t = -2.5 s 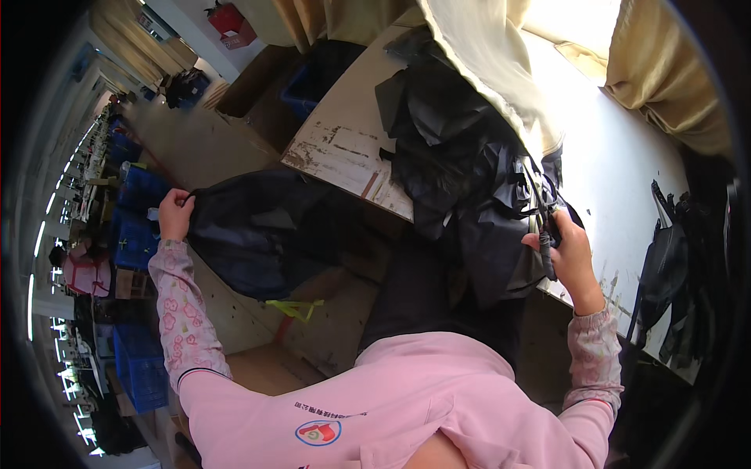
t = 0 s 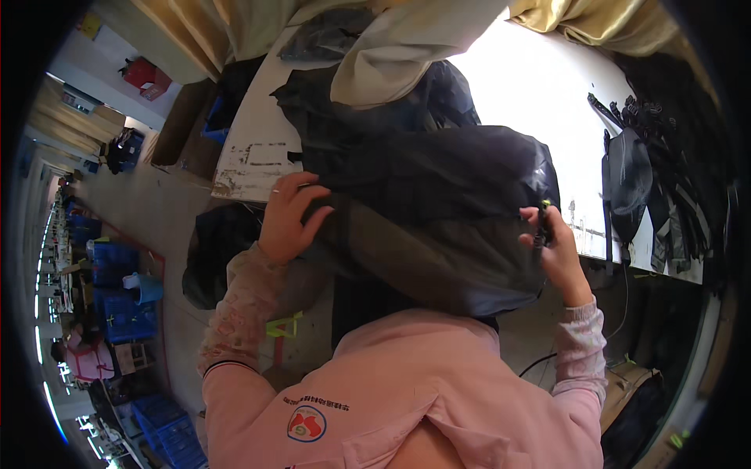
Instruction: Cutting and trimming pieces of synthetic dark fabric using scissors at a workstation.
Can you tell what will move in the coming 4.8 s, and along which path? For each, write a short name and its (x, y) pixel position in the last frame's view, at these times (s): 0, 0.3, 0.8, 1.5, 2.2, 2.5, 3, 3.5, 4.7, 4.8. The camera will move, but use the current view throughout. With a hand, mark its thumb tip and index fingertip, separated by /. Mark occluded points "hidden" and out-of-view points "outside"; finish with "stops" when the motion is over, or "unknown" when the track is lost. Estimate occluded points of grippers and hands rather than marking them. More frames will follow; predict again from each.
black-handled scissors: (543, 223) (522, 205) (537, 220) (443, 240) (448, 245) (507, 228) (512, 294) (492, 317) (518, 259) (512, 245)
black and olive fabric piece: (428, 217) (420, 228) (426, 233) (394, 246) (399, 257) (370, 245) (370, 223) (389, 230) (347, 223) (297, 230)
left hand: (317, 200)/(311, 179) (346, 228)/(340, 206) (338, 242)/(329, 230) (361, 258)/(359, 246) (370, 263)/(371, 253) (344, 211)/(347, 200) (324, 104)/(319, 95) (308, 238)/(317, 235) (178, 234)/(193, 224) (136, 263)/(144, 257)
right hand: (532, 238)/(536, 223) (517, 224)/(521, 212) (538, 230)/(535, 217) (458, 263)/(462, 228) (464, 267)/(473, 238) (502, 264)/(514, 237) (485, 316)/(511, 283) (474, 335)/(490, 310) (505, 281)/(519, 264) (503, 265)/(513, 248)

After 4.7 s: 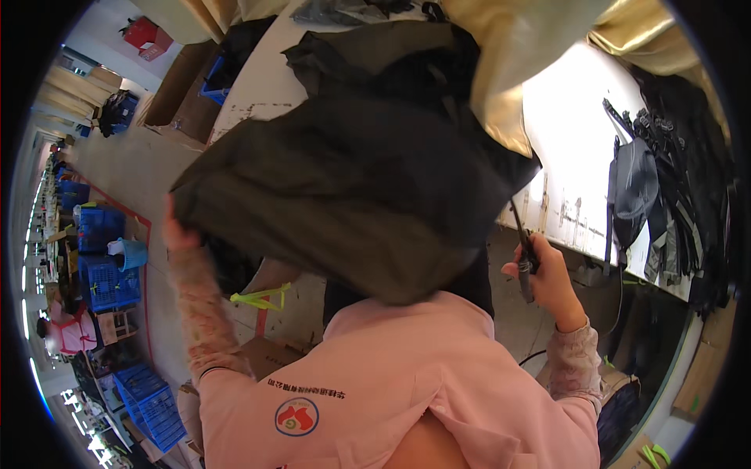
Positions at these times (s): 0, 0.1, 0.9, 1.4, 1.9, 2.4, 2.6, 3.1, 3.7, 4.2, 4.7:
black-handled scissors: (524, 246) (519, 232) (445, 169) (578, 274) (599, 293) (714, 277) (696, 195) (566, 143) (534, 174) (555, 191) (544, 183)
black and olive fabric piece: (346, 193) (291, 198) (195, 217) stops
black and olive fabric piece: hidden hidden (422, 152) (485, 179) (503, 186) (599, 220) (500, 219) (421, 190) (427, 201) (430, 215) (432, 219)
left hand: (167, 198)/(183, 188) (121, 229)/(130, 223) (347, 99)/(341, 78) (436, 62)/(444, 28) (437, 127)/(460, 106) (515, 249)/(517, 178) (397, 172)/(399, 142) (292, 110)/(281, 107) (332, 193)/(329, 185) (324, 166)/(323, 160) (356, 231)/(353, 207)
right hand: (510, 268)/(525, 252) (509, 251)/(520, 234) (454, 202)/(462, 182) (554, 292)/(569, 281) (575, 306)/(590, 296) (709, 255)/(715, 249) (678, 193)/(684, 186) (567, 162)/(570, 150) (526, 193)/(535, 179) (541, 209)/(550, 201) (538, 206)/(547, 197)

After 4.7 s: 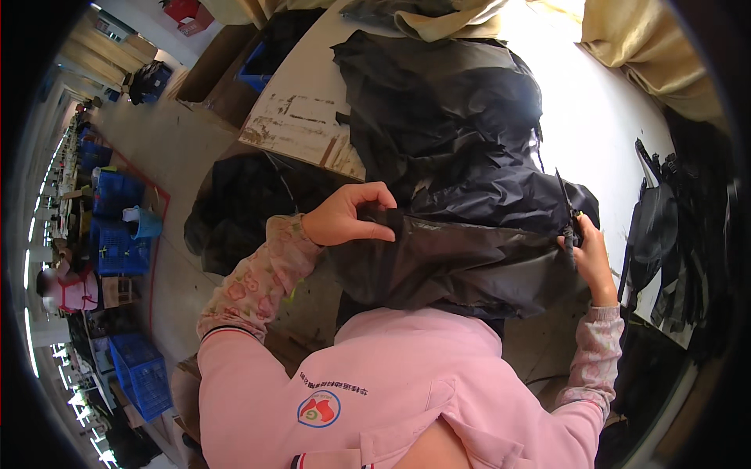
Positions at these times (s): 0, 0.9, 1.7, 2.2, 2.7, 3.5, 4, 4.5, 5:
black-handled scissors: (571, 219) (490, 233) (490, 237) (486, 238) (514, 233) (500, 236) (494, 238) (514, 231) (568, 219)
black and olive fabric piece: (464, 240) (439, 255) (436, 258) (438, 257) (439, 256) (441, 256) (441, 258) (443, 260) (434, 244)
left hand: (390, 242)/(391, 219) (418, 241)/(424, 227) (422, 245)/(430, 229) (428, 249)/(435, 232) (417, 240)/(434, 225) (416, 237)/(435, 220) (423, 246)/(442, 230) (420, 244)/(441, 227) (411, 174)/(420, 156)
right hand: (562, 240)/(572, 232) (498, 270)/(517, 232) (497, 281)/(519, 239) (502, 277)/(514, 239) (512, 271)/(533, 234) (503, 274)/(526, 239) (505, 271)/(521, 239) (515, 271)/(534, 237) (560, 226)/(567, 213)

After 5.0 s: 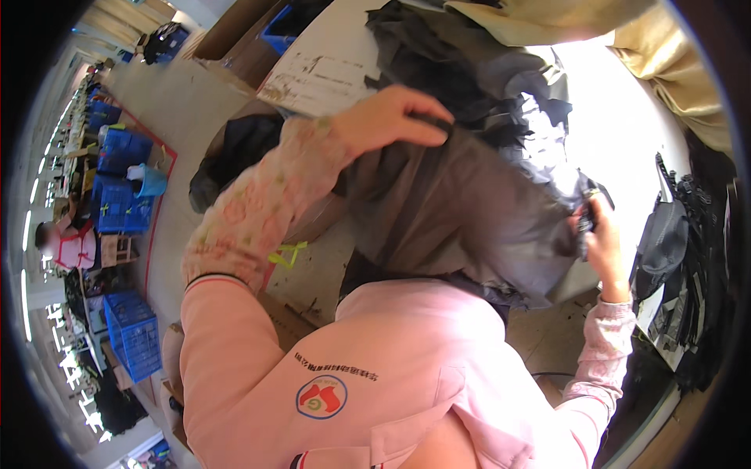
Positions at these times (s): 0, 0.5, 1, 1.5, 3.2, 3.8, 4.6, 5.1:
black-handled scissors: (584, 215) (616, 203) (575, 265) (577, 263) (558, 169) (468, 69) (598, 319) (581, 241)
black and olive fabric piece: (469, 211) (497, 174) (499, 194) (487, 191) (254, 169) (257, 174) stops
black and olive fabric piece: hidden hidden hidden hidden (482, 132) (469, 126) (498, 202) (485, 210)
left hand: (439, 144)/(448, 128) (462, 75)/(462, 66) (389, 201)/(403, 157) (392, 226)/(407, 220) (165, 173)/(161, 172) (343, 129)/(343, 106) (355, 221)/(372, 213) (410, 194)/(418, 172)
right hand: (576, 220)/(584, 209) (604, 209)/(618, 205) (562, 270)/(578, 264) (564, 268)/(580, 259) (549, 180)/(559, 164) (475, 87)/(478, 77) (579, 333)/(590, 321) (571, 247)/(582, 235)

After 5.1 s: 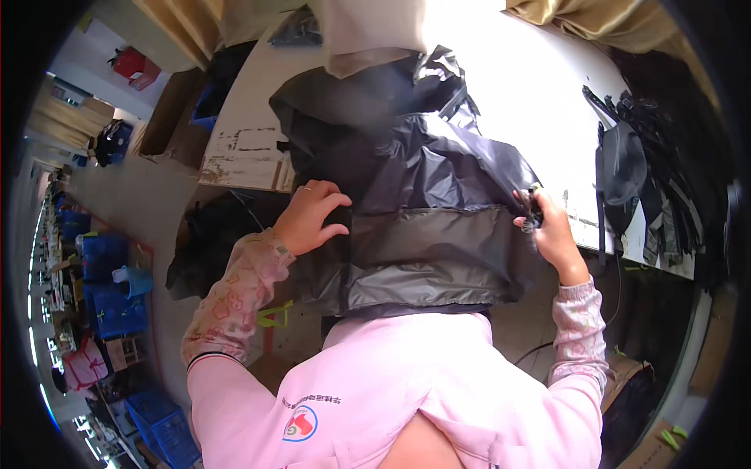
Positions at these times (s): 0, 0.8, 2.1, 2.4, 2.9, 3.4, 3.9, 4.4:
black-handled scissors: (529, 209) (540, 204) (543, 247) (548, 247) (535, 223) (537, 210) (536, 219) (439, 230)
black and olive fabric piece: (422, 217) (415, 231) (436, 244) (434, 245) (430, 244) (425, 238) (421, 244) (405, 249)
left hand: (345, 228)/(346, 206) (462, 239)/(465, 214) (494, 248)/(498, 245) (494, 245)/(497, 241) (419, 249)/(420, 233) (345, 236)/(344, 224) (355, 240)/(358, 230) (368, 243)/(373, 233)
right hand: (522, 217)/(528, 202) (526, 224)/(536, 218) (553, 272)/(572, 249) (557, 265)/(574, 248) (521, 241)/(532, 230) (527, 232)/(538, 223) (525, 230)/(538, 218) (452, 259)/(463, 221)

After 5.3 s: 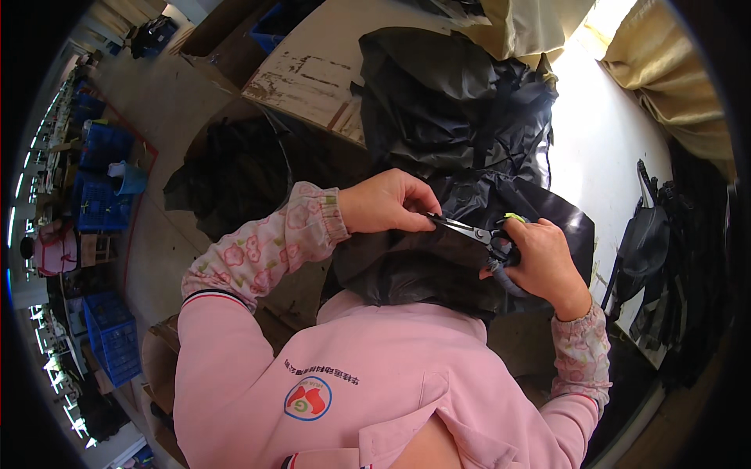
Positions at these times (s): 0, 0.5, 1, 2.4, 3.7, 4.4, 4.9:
black-handled scissors: (490, 239) (535, 242) (523, 320) (533, 305) (513, 310) (538, 271) (485, 246)
black and olive fabric piece: (452, 246) (457, 236) (475, 223) (463, 218) (455, 219) stops
left hand: (431, 231)/(437, 226) (425, 195)/(430, 187) (403, 127)/(409, 122) (490, 310)/(492, 309) (470, 287)/(477, 273) (376, 248)/(391, 236) (414, 255)/(435, 235)
right hand: (487, 273)/(517, 245) (520, 271)/(549, 256) (509, 326)/(521, 318) (516, 317)/(530, 306) (497, 321)/(513, 309) (520, 287)/(544, 275) (497, 268)/(512, 238)

